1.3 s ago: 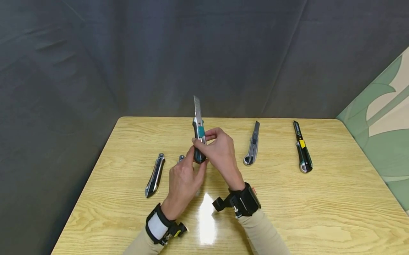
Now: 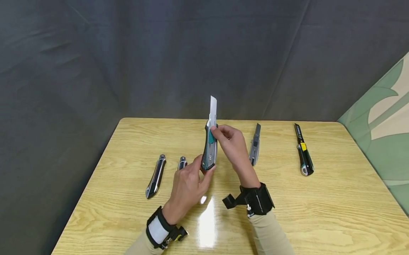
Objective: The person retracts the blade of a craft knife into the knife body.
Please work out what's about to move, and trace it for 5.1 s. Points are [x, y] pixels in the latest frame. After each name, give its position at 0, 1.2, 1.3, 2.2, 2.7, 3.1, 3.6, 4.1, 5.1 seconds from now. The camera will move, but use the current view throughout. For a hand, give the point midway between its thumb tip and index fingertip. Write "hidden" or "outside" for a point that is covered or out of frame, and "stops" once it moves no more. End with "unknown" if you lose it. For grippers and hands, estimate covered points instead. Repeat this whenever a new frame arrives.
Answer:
teal and black craft knife: [210, 140] [209, 138] [209, 138] [206, 137] [206, 137] [205, 138] [204, 137] [202, 135] [202, 133]
left hand: [216, 164] [214, 164] [214, 163] [212, 161] [212, 162] [213, 163] [212, 160] [210, 158] [209, 157]
right hand: [216, 131] [212, 131] [213, 131] [209, 131] [209, 132] [209, 133] [208, 133] [206, 135] [205, 140]

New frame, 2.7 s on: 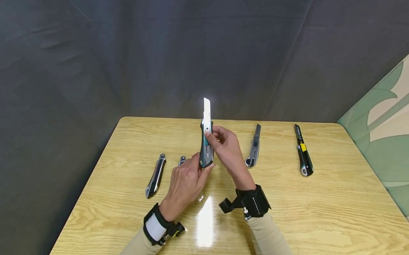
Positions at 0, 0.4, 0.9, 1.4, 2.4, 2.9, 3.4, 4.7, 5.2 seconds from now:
right hand: [210, 132] [210, 133] [209, 133] [207, 135] [206, 140] [208, 144] [207, 146] stops

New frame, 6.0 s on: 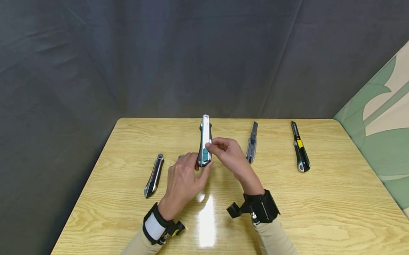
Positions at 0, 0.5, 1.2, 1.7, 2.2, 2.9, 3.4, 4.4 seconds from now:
teal and black craft knife: [205, 141] [205, 146] [207, 159] [207, 166] [206, 170] [207, 172] [210, 165] [210, 165]
left hand: [210, 165] [210, 168] [212, 181] [211, 187] [212, 190] [211, 190] [220, 171] [250, 165]
right hand: [211, 146] [214, 145] [216, 158] [215, 166] [215, 170] [221, 163] [249, 146] [262, 141]

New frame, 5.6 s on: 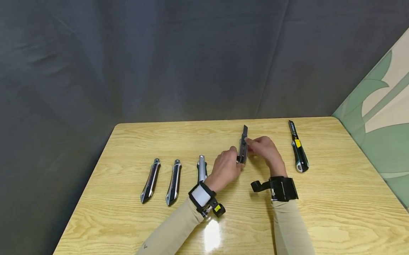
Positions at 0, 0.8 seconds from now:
silver craft knife: [243, 148] [239, 139]
right hand: [252, 143] [243, 132]

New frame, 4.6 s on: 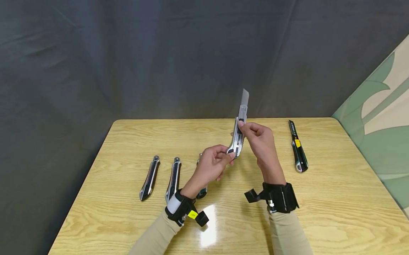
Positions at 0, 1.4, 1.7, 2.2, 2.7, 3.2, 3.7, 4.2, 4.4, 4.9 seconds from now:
silver craft knife: [239, 132] [233, 129] [233, 129] [231, 129] [231, 129] [230, 129] [230, 128] [229, 133] [231, 134] [234, 144]
left hand: [239, 155] [236, 152] [236, 151] [234, 150] [234, 150] [234, 150] [234, 149] [235, 154] [235, 156] [237, 167]
right hand: [243, 127] [236, 128] [236, 129] [234, 128] [233, 129] [233, 130] [232, 130] [233, 135] [235, 135] [241, 139]

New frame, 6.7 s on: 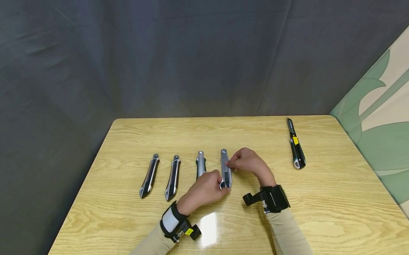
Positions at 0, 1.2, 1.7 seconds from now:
left hand: [230, 188] [230, 184] [238, 173]
right hand: [233, 165] [242, 156] [270, 145]

